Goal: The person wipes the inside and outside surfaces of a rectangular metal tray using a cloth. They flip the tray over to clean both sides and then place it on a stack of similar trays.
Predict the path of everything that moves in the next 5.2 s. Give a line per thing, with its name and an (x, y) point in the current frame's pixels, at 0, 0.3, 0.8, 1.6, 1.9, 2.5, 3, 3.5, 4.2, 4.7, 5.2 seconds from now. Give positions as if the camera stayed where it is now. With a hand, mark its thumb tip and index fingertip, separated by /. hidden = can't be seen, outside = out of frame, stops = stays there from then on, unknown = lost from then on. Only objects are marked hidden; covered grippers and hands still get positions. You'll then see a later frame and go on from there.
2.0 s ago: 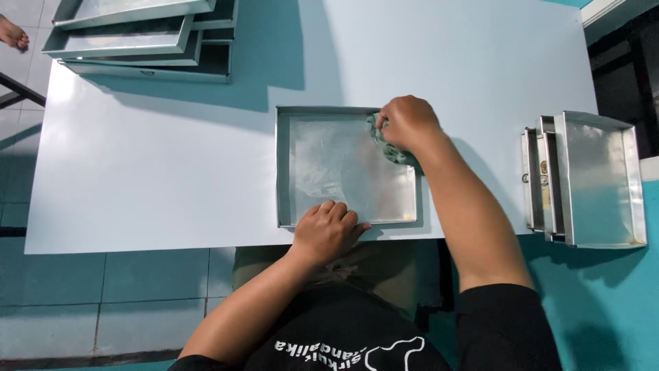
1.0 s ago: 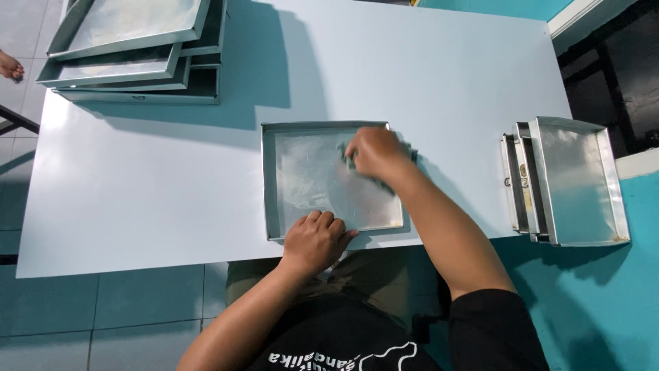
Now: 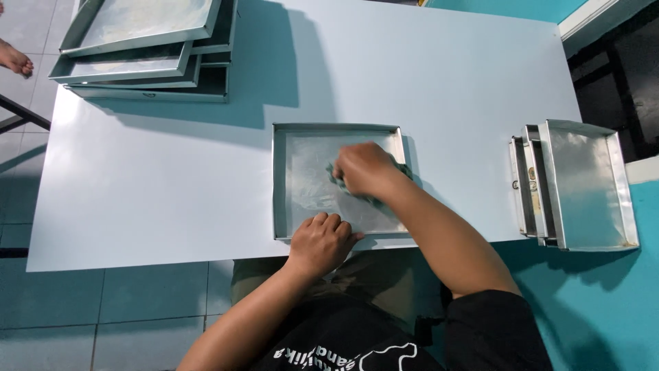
green checked cloth: (366, 179) (400, 211) (376, 154) (392, 151) (384, 194) (407, 139) (391, 194) (374, 157) (376, 177) (373, 183) (371, 179)
right hand: (348, 177)/(343, 181) (381, 221)/(383, 223) (349, 150)/(338, 154) (375, 144)/(371, 150) (361, 197)/(354, 204) (385, 141)/(382, 147) (373, 216)/(361, 222) (352, 148)/(333, 146) (380, 159)/(358, 153) (353, 191)/(330, 190) (377, 161)/(356, 156)

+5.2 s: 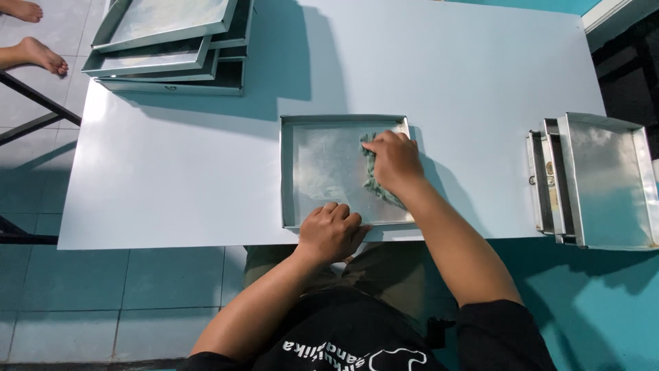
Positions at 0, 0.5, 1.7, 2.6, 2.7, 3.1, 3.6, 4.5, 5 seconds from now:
green checked cloth: (379, 172) (380, 183) (335, 167) (341, 167) (348, 178) (374, 182) (351, 187) (348, 196) (379, 203)
left hand: (365, 226)/(352, 226) (361, 229)/(348, 226) (278, 197)/(278, 173) (278, 197)/(280, 176) (279, 194)/(281, 178) (280, 199)/(285, 177) (280, 193)/(282, 175) stops
right hand: (385, 153)/(364, 149) (360, 193)/(342, 188) (315, 162)/(302, 146) (321, 178)/(296, 166) (319, 195)/(296, 184) (380, 178)/(358, 170) (328, 212)/(306, 207) (317, 224)/(301, 223) (387, 221)/(374, 224)

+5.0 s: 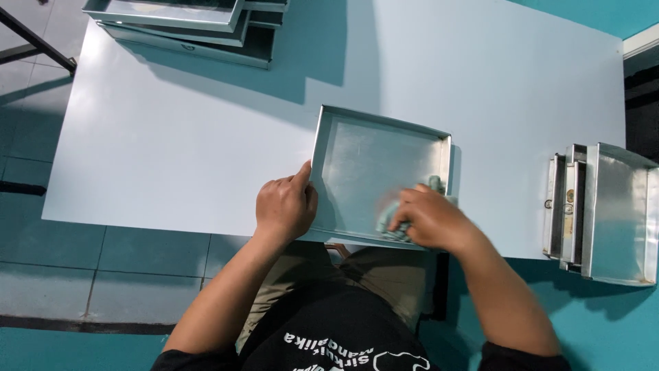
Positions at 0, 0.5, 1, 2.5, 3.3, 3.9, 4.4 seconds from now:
green checked cloth: (405, 211) (371, 190) (364, 198) (373, 191) (403, 209) (472, 176) (387, 169)
right hand: (411, 230)/(396, 232) (360, 177)/(342, 165) (328, 195)/(318, 185) (368, 184)/(355, 174) (379, 217)/(373, 213) (429, 186)/(432, 193) (345, 185)/(338, 189)

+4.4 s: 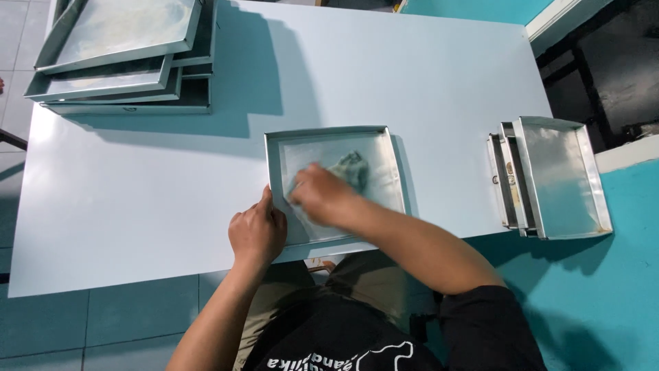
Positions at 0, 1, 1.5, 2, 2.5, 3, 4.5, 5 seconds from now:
rectangular metal tray: (335, 185) (337, 185) (337, 187) (344, 160) (337, 199) (335, 187) stops
green checked cloth: (339, 179) (344, 210) (409, 201) (426, 209) (448, 237) (451, 219) (405, 226) (351, 247)
left hand: (274, 212)/(269, 191) (272, 211)/(269, 192) (275, 212)/(269, 191) (269, 195)/(246, 163) (266, 193)/(268, 191) (260, 203)/(274, 190) (299, 224)/(309, 204) (292, 222)/(303, 210)
right hand: (304, 202)/(298, 207) (320, 227)/(310, 220) (404, 183)/(420, 156) (429, 196)/(421, 163) (453, 217)/(437, 199) (463, 196)/(448, 176) (385, 234)/(379, 231) (287, 255)/(306, 255)

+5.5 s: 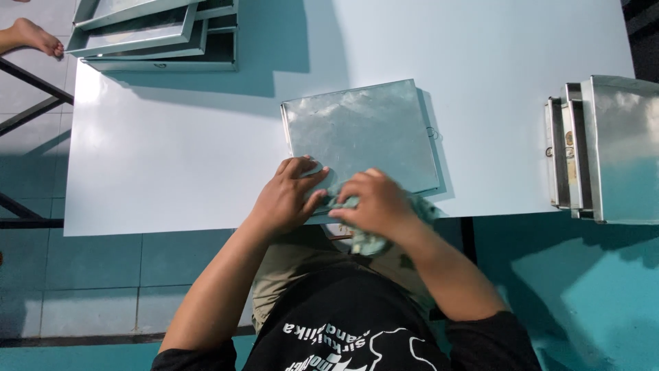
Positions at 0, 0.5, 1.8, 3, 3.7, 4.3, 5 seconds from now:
rectangular metal tray: (358, 144) (347, 145) (356, 146) (364, 152) (375, 160) stops
green checked cloth: (381, 218) (407, 164) (399, 126) (336, 109) (364, 113) (386, 112) (439, 129)
left hand: (324, 192)/(326, 176) (336, 203)/(343, 181) (355, 213)/(369, 188) (358, 213)/(371, 194) (354, 212)/(375, 190) (354, 216)/(374, 189) (356, 216)/(370, 185)
right hand: (333, 216)/(342, 203) (401, 158)/(404, 131) (399, 110)/(382, 98) (292, 108)/(287, 109) (327, 106)/(319, 97) (349, 86)/(351, 76) (421, 103)/(420, 90)

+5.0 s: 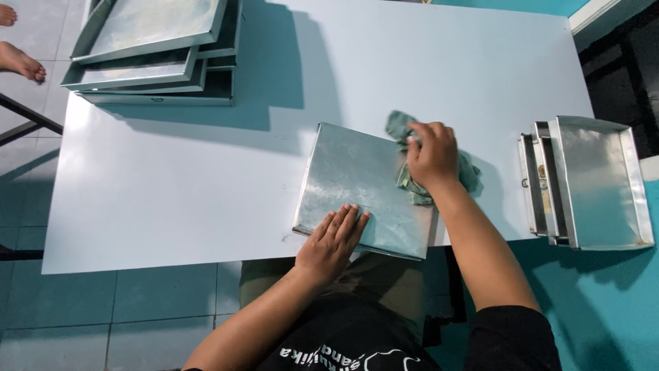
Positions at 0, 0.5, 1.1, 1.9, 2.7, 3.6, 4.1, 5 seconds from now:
rectangular metal tray: (368, 190) (365, 188) (364, 184) (365, 183) (367, 182) (367, 182) (367, 182) (352, 210)
green checked cloth: (428, 163) (392, 175) (370, 165) (406, 203) (400, 209) (410, 175) (407, 178) (473, 179)
left hand: (351, 247)/(366, 218) (356, 248)/(366, 218) (348, 255)/(367, 213) (353, 242)/(370, 211) (360, 250)/(353, 212) (321, 208)/(307, 177) (322, 210)/(302, 179) (282, 233)/(266, 198)
right hand: (411, 139)/(410, 127) (359, 165)/(349, 152) (337, 163)/(328, 151) (381, 199)/(374, 184) (391, 209)/(377, 197) (391, 161)/(393, 139) (395, 165)/(388, 141) (408, 246)/(388, 233)

